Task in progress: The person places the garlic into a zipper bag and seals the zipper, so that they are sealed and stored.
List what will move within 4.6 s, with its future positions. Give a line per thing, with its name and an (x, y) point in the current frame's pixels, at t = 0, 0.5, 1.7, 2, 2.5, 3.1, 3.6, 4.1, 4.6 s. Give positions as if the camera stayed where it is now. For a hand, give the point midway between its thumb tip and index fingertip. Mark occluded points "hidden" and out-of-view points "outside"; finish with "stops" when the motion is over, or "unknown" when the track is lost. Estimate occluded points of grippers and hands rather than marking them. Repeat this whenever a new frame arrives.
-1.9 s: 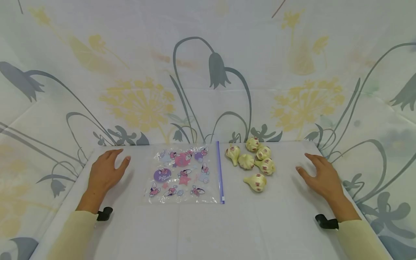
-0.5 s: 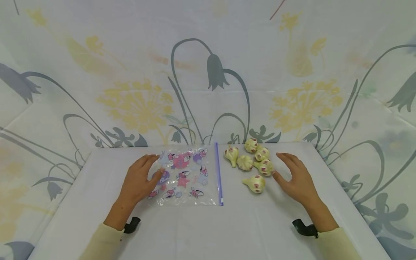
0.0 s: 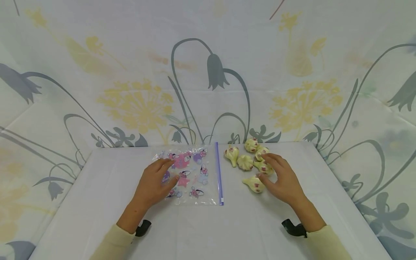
clear zipper bag with purple cartoon print: (184, 176) (184, 176) (183, 176) (182, 179) (180, 185) stops
left hand: (179, 169) (192, 172) (200, 183) unknown
right hand: (261, 165) (247, 169) (223, 179) (222, 180) (222, 183) stops

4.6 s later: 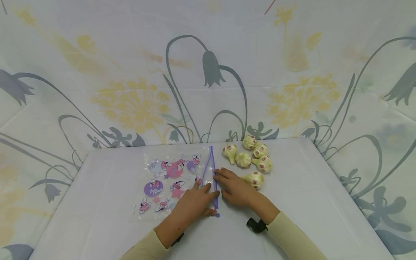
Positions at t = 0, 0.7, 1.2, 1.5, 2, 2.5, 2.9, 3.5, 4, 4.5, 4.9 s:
garlic bulb: (255, 180) (255, 180) (255, 180) (255, 180) (251, 181) (243, 180) (232, 179) (221, 176) (214, 173) (210, 170) (208, 170)
right hand: (219, 182) (232, 179) (251, 178) (253, 179) (254, 181) (247, 179) (235, 179) (223, 176) (217, 172) (211, 168) (210, 168)

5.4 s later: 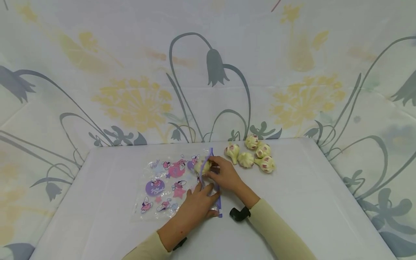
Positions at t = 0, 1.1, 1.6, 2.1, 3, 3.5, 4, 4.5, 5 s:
garlic bulb: (203, 167) (201, 160) (196, 161) stops
right hand: (208, 166) (208, 163) (210, 165) (213, 166) (237, 167) (261, 164) (267, 164) (268, 163) (269, 162)

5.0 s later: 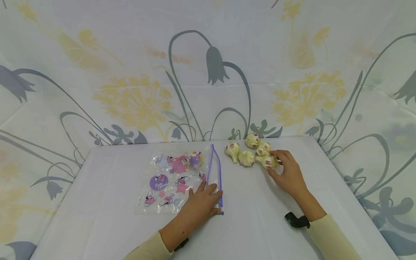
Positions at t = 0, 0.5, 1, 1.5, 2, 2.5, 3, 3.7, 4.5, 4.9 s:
garlic bulb: (270, 161) (271, 159) (257, 163) (244, 168) (230, 169) (221, 169) (216, 167) (204, 165) (199, 161) (196, 160)
right hand: (270, 160) (270, 159) (257, 162) (244, 168) (232, 168) (222, 168) (217, 165) (211, 165) stops

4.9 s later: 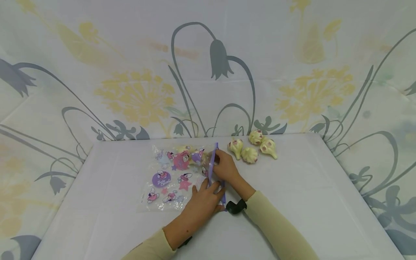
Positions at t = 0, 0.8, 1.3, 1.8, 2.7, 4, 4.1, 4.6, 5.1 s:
garlic bulb: (250, 155) (250, 155) (250, 155) (250, 155) (249, 154) (246, 157) (244, 158) (239, 161) (230, 164)
right hand: (212, 160) (218, 163) (229, 161) (245, 151) (249, 154) (247, 157) (246, 158) (238, 162) (231, 163)

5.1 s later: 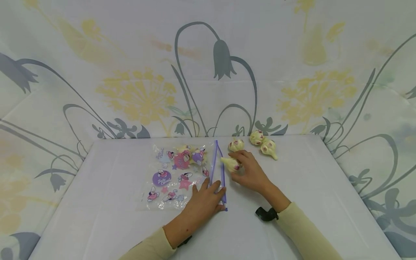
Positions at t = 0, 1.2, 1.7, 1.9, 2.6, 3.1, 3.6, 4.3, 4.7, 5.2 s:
garlic bulb: (231, 165) (213, 166) (209, 166) (208, 165) (204, 159) (201, 157) stops
right hand: (232, 164) (217, 164) (216, 164) (216, 163) (210, 160) (211, 158) (216, 163) (237, 151) (249, 145) (262, 141)

